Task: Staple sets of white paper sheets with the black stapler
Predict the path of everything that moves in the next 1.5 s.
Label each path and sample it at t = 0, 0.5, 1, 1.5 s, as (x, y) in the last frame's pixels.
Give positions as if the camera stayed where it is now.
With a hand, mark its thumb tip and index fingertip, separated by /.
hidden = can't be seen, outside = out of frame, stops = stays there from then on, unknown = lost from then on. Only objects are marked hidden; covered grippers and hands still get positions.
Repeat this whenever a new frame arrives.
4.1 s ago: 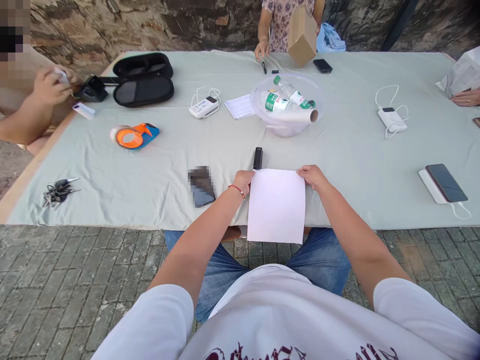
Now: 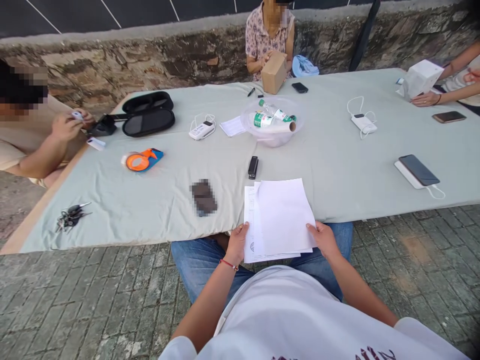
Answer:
stack of white paper sheets: (279, 218) (288, 213) (279, 216) (279, 214)
left hand: (251, 222)/(253, 225) (253, 223)/(250, 222) (249, 216)/(250, 216) (249, 221)/(242, 210)
right hand: (307, 224)/(304, 224) (330, 217)/(329, 213) (307, 225)/(305, 223) (305, 227)/(306, 221)

